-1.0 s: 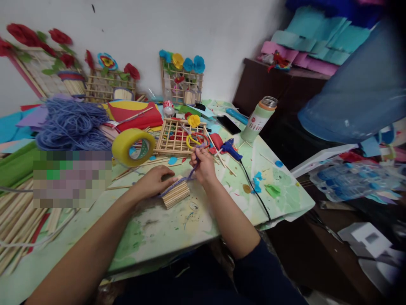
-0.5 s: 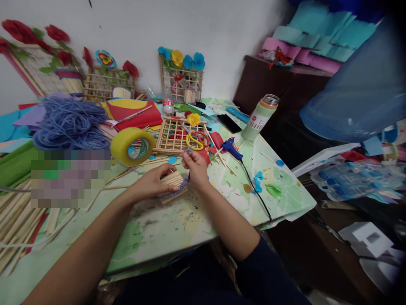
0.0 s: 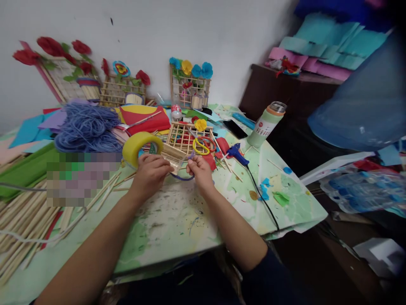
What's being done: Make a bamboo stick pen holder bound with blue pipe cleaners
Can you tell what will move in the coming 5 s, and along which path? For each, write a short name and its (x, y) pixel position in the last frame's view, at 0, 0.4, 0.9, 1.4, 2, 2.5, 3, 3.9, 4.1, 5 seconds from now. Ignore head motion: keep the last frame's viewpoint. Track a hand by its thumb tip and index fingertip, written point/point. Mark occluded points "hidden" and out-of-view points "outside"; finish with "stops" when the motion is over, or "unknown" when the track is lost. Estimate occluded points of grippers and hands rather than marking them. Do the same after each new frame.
small bamboo stick pen holder: (173, 158) (171, 157) (163, 154) (166, 164) (176, 169) (177, 167) (174, 165) (171, 163) (173, 162) (170, 159)
blue pipe cleaner strand: (184, 178) (178, 176) (175, 175) (179, 183) (183, 184) (183, 183) (180, 182) (178, 182) (179, 183) (182, 184)
left hand: (169, 169)/(174, 171) (168, 169)/(174, 170) (165, 166)/(170, 166) (171, 166)/(168, 161) (181, 176)/(182, 169) (179, 176)/(180, 172) (176, 175)/(185, 162) (173, 171)/(177, 162) (174, 171)/(177, 163) (173, 174)/(182, 171)
right hand: (189, 159)/(188, 162) (177, 168)/(180, 171) (179, 166)/(182, 169) (182, 174)/(181, 172) (182, 164)/(183, 166) (186, 166)/(183, 160) (182, 168)/(182, 167) (179, 169)/(180, 172) (180, 168)/(181, 172) (182, 164)/(184, 171)

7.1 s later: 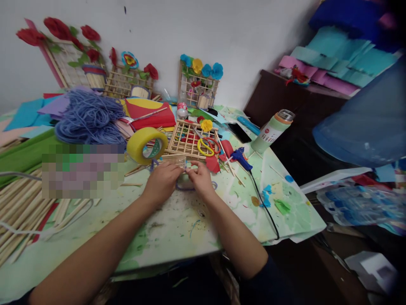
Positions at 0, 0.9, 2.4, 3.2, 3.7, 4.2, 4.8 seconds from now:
small bamboo stick pen holder: (174, 163) (165, 149) (171, 153) (171, 154) (169, 153) (168, 152) (159, 146)
blue pipe cleaner strand: (185, 187) (193, 179) (188, 175) (188, 176) (188, 176) (188, 177) (192, 178)
blue hot glue gun: (240, 158) (239, 152) (207, 176) (204, 174) (204, 174) (223, 169) (238, 165)
left hand: (178, 175)/(184, 174) (170, 166)/(174, 165) (177, 170)/(179, 172) (177, 170)/(180, 173) (176, 170)/(179, 171) (175, 168)/(177, 170) (165, 162)/(170, 163)
right hand: (186, 168)/(189, 163) (228, 161)/(229, 159) (210, 187)/(204, 189) (206, 185)/(204, 188) (207, 184)/(205, 191) unknown

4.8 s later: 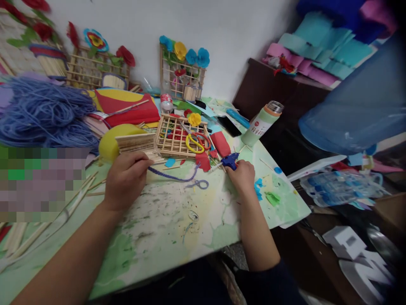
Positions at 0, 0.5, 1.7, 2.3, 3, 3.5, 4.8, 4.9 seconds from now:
small bamboo stick pen holder: (138, 147) (134, 145) (151, 153) (157, 157) (156, 155) (155, 155) (162, 161) (162, 161)
blue pipe cleaner strand: (181, 180) (178, 174) hidden (219, 201) stops
left hand: (149, 165)/(155, 165) (146, 163)/(152, 164) (159, 173)/(163, 174) (163, 177)/(171, 176) (164, 175)/(171, 174) (163, 174)/(172, 172) (167, 171)/(159, 167) (167, 171)/(159, 167)
right hand: (228, 165)/(237, 164) (195, 170)/(197, 173) unknown

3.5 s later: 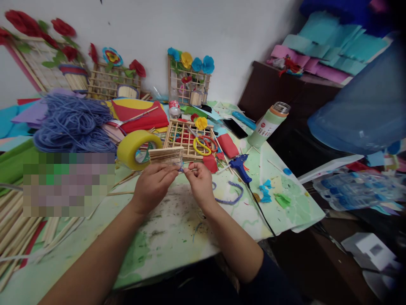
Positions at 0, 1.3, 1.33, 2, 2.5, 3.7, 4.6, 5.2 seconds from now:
small bamboo stick pen holder: (166, 158) (173, 163) (173, 163) (174, 163) (175, 167) (174, 173) stops
left hand: (173, 176)/(181, 173) (177, 172)/(170, 169) (177, 172)/(170, 169) (178, 173)/(170, 168) (179, 172)/(174, 163) (173, 169)/(171, 159) (167, 169)/(168, 155) (171, 169)/(170, 157)

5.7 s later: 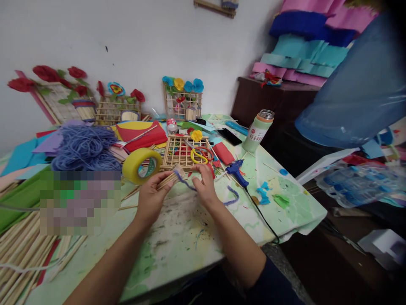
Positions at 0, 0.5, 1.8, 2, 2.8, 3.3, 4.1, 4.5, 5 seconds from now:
small bamboo stick pen holder: (170, 178) (175, 181) (173, 181) (175, 179) (175, 181) (178, 182) (180, 176) (182, 182) (184, 180)
left hand: (175, 182)/(172, 173) (179, 185)/(176, 176) (179, 183)/(179, 176) (178, 184)/(178, 176) (176, 185)/(174, 176) (180, 184)/(177, 176) (178, 190)/(186, 190) (180, 189)/(176, 169) (161, 174)/(162, 173)
right hand: (192, 176)/(189, 170) (182, 178)/(181, 174) (182, 178)/(181, 176) (182, 178)/(180, 176) (176, 186)/(177, 176) (184, 183)/(182, 176) (182, 178)/(185, 174) (189, 172)/(192, 170) (191, 171)/(196, 172)

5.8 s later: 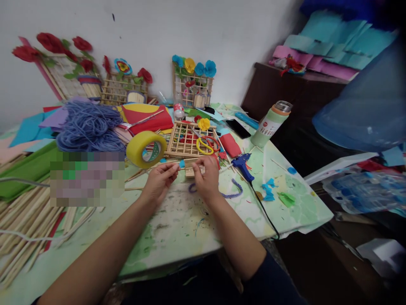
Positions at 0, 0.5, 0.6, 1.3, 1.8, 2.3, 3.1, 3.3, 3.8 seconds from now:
left hand: (179, 166)/(178, 165) (183, 172)/(182, 171) (183, 172)/(183, 171) (182, 168)/(180, 169) (185, 171)/(184, 173) (185, 171)/(184, 173) (169, 158)/(184, 162) (169, 158)/(187, 164) (177, 168)/(189, 171)
right hand: (193, 163)/(194, 164) (182, 169)/(180, 171) (182, 169)/(182, 172) (184, 169)/(181, 171) (187, 172)/(184, 175) (184, 169)/(184, 172) (190, 166)/(191, 174) (196, 164)/(197, 176) (186, 167)/(187, 169)

